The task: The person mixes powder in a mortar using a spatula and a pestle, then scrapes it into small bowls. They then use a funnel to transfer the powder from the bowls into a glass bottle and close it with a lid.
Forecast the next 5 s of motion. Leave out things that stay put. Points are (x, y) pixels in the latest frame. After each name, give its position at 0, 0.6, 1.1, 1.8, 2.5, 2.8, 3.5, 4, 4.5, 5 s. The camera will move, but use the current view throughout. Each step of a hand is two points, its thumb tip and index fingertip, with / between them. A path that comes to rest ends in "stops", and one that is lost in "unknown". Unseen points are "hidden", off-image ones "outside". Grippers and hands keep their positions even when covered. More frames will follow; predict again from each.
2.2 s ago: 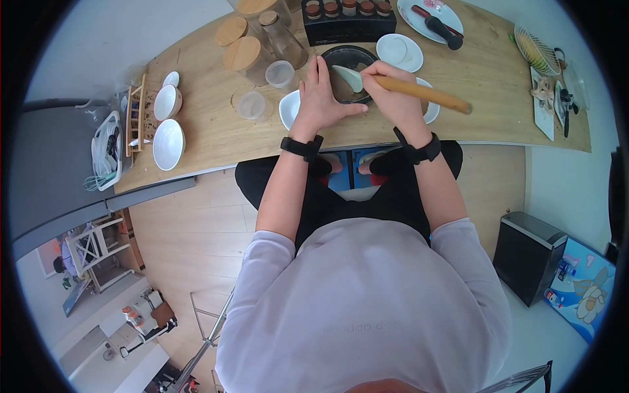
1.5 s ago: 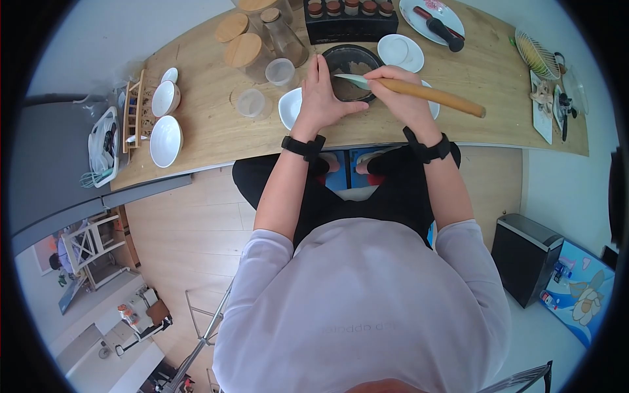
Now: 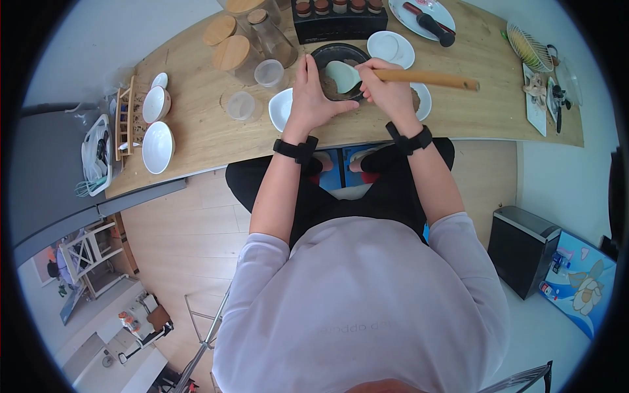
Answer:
green spatula with wooden handle: (401, 76) (405, 87) (404, 87) (402, 69) (398, 30) (386, 38) (382, 38) (393, 41) (395, 44) (395, 85)
right hand: (361, 67)/(356, 74) (364, 77)/(358, 78) (367, 76)/(363, 74) (364, 57)/(363, 61) (353, 32)/(371, 57) (353, 45)/(366, 60) (351, 45)/(360, 58) (358, 44)/(361, 57) (361, 49)/(365, 59) (361, 76)/(360, 74)

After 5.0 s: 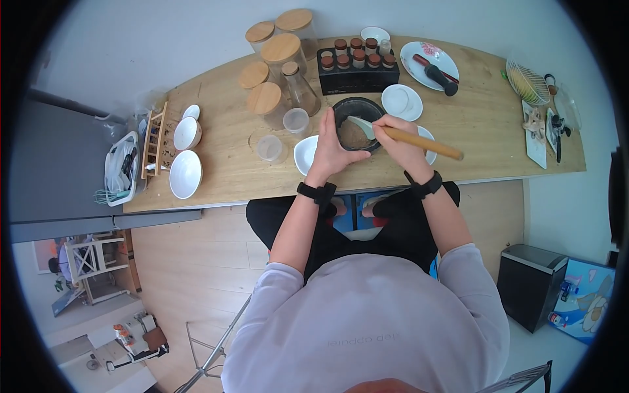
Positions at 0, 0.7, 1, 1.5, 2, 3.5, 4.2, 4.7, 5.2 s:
green spatula with wooden handle: (404, 137) (404, 118) (396, 112) (392, 108) (402, 108) (411, 105) (387, 83) (375, 95) (382, 93)
right hand: (376, 128)/(375, 127) (372, 125)/(371, 125) (367, 113)/(368, 114) (360, 122)/(362, 123) (362, 118)/(367, 122) (370, 101)/(376, 105) (354, 98)/(360, 105) (354, 106)/(358, 112) (356, 105)/(361, 111)

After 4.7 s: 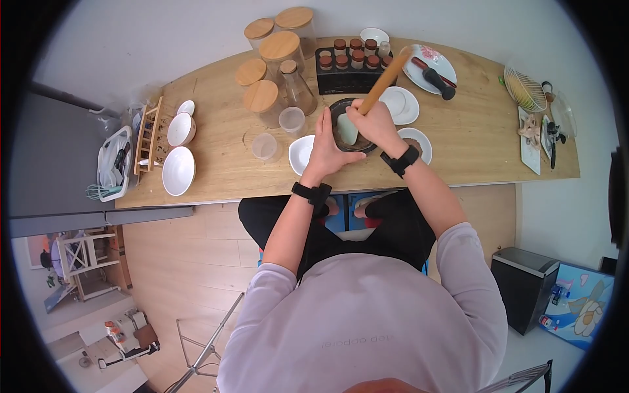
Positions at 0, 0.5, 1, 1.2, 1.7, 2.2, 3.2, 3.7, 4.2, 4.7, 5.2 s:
green spatula with wooden handle: (374, 96) (381, 95) (393, 95) (386, 110) (403, 105) (393, 108) (409, 89) (384, 91) (381, 89) (375, 94) (374, 88)
right hand: (352, 107)/(355, 113) (353, 106)/(359, 112) (359, 102)/(365, 108) (352, 119)/(360, 123) (367, 107)/(369, 109) (368, 111)/(372, 115) (371, 99)/(376, 104) (365, 104)/(370, 108) (361, 103)/(369, 109) stops

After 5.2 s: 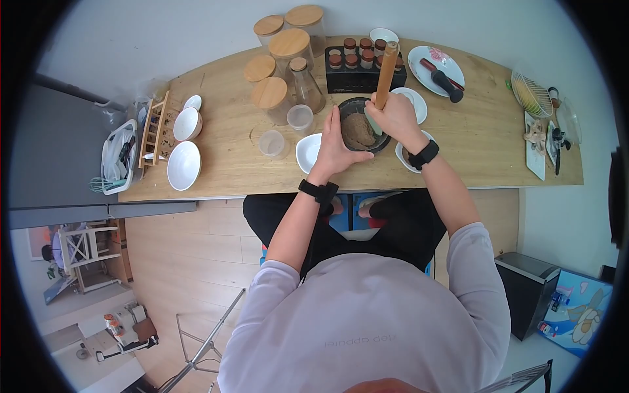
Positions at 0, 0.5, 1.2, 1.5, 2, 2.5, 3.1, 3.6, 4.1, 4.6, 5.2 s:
green spatula with wooden handle: (383, 88) (374, 96) (416, 89) (404, 98) (397, 88) (392, 93) (389, 99) (399, 94) (410, 103) (407, 116) (396, 85)
right hand: (367, 104)/(376, 109) (357, 112)/(364, 115) (381, 96)/(386, 102) (369, 115)/(370, 117) (375, 108)/(381, 112) (365, 109)/(368, 114) (362, 115)/(365, 119) (366, 107)/(369, 115) (373, 109)/(373, 106) (367, 126)/(365, 120) (380, 107)/(385, 106)

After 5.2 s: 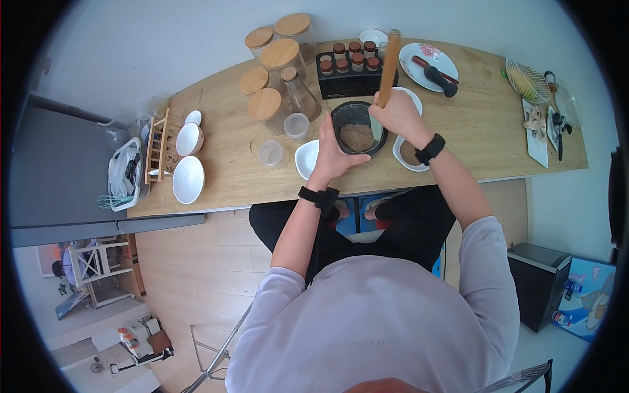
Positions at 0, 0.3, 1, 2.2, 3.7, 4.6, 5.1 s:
green spatula with wooden handle: (386, 85) (389, 79) (398, 102) (395, 93) (387, 103) (401, 93) (387, 98)
right hand: (372, 109)/(377, 107) (363, 106)/(365, 108) (361, 125)/(360, 124) (365, 123)/(363, 122) (358, 122)/(358, 125) (367, 107)/(367, 112) (358, 113)/(358, 118)

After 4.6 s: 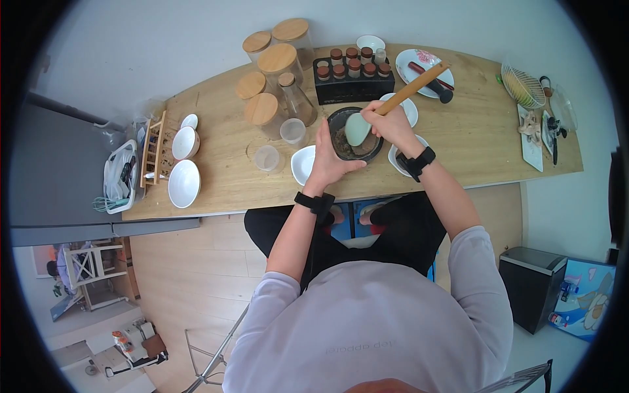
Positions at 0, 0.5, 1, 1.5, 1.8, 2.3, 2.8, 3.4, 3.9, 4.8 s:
green spatula with wooden handle: (397, 99) (383, 105) (395, 100) (391, 103) (396, 103) (390, 106) (390, 103) (387, 105) (393, 102) (392, 96)
right hand: (364, 113)/(363, 118) (355, 119)/(355, 124) (366, 114)/(365, 120) (357, 116)/(356, 119) (367, 118)/(366, 123) (357, 120)/(355, 125) (361, 117)/(361, 122) (357, 119)/(356, 124) (363, 116)/(362, 120) (373, 109)/(377, 111)

